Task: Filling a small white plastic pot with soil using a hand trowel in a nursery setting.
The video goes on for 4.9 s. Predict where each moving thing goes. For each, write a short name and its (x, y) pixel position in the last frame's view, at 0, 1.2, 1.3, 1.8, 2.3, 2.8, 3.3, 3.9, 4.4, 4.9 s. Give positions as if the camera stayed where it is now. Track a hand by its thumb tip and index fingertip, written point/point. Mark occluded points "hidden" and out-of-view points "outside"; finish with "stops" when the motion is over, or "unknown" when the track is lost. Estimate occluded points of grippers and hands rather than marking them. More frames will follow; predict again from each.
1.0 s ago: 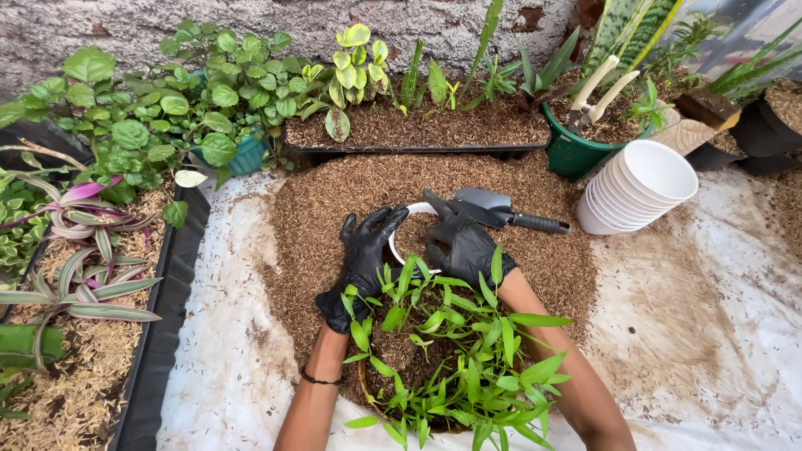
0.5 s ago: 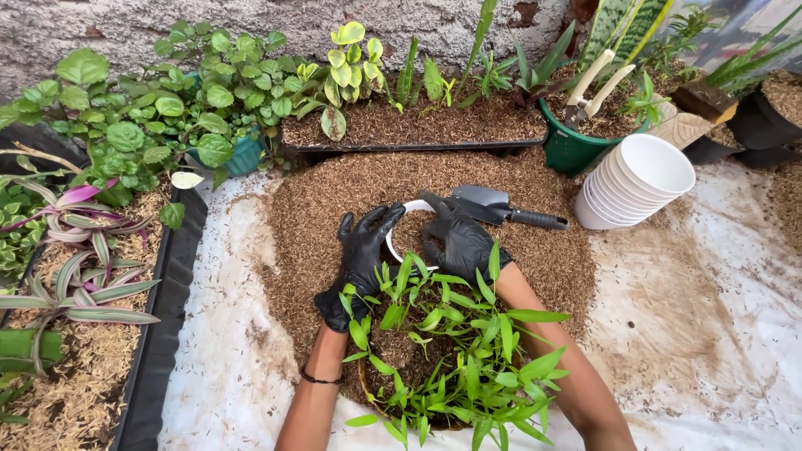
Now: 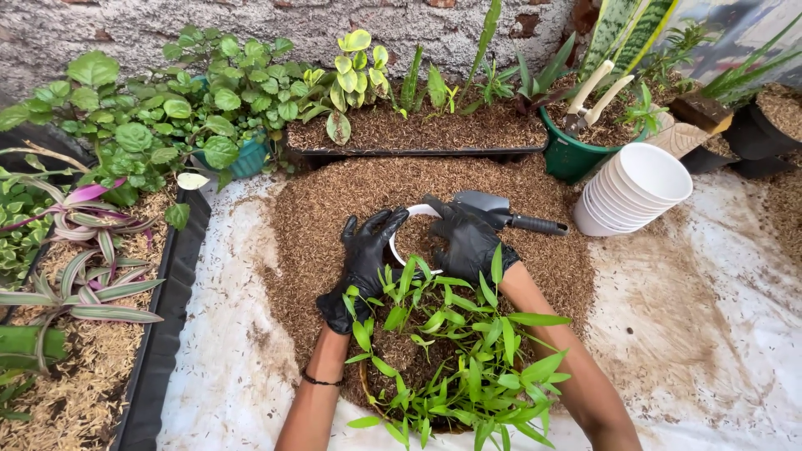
left hand: (410, 267)/(398, 210) (414, 270)/(399, 208) (417, 273)/(401, 208) (420, 273)/(404, 205) (413, 269)/(399, 208) (419, 274)/(402, 206) (420, 272)/(403, 206) (423, 271)/(407, 208) (425, 271)/(412, 214) (425, 272)/(411, 219)
right hand: (435, 243)/(414, 235) (436, 252)/(426, 243) (435, 251)/(428, 243) (437, 250)/(443, 246) (438, 246)/(447, 244) (428, 253)/(412, 240) (426, 253)/(420, 242) (437, 247)/(431, 240) (433, 236)/(424, 230) (424, 244)/(415, 238)

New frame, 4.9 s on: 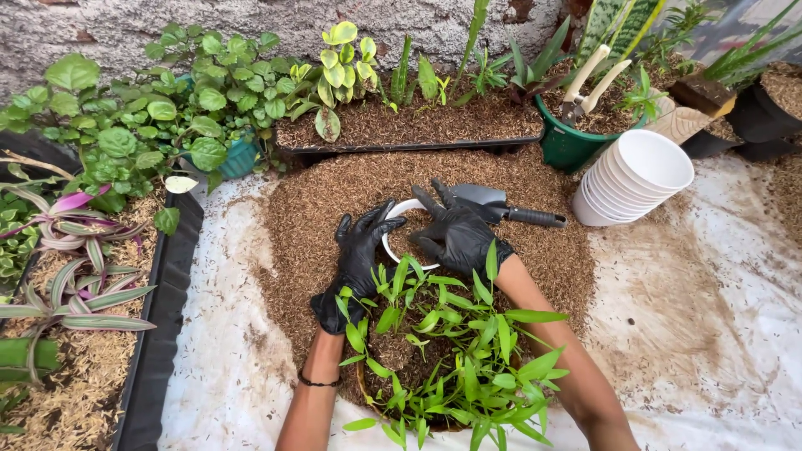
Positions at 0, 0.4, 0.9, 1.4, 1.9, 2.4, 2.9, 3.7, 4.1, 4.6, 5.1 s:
left hand: (419, 270)/(404, 217) (417, 271)/(400, 207) (414, 272)/(397, 206) (413, 271)/(399, 206) (413, 269)/(401, 206) (414, 269)/(403, 209) (414, 267)/(402, 207) (414, 268)/(400, 208) (394, 239)/(377, 205) (401, 243)/(392, 203) (396, 248)/(395, 218)
right hand: (417, 242)/(408, 235) (423, 240)/(412, 233) (427, 231)/(417, 226) (411, 241)/(399, 233) (419, 235)/(411, 226) (428, 236)/(425, 233) (418, 241)/(413, 233) (427, 236)/(425, 231) (470, 222)/(460, 233) (449, 219)/(445, 200) (449, 225)/(437, 201)

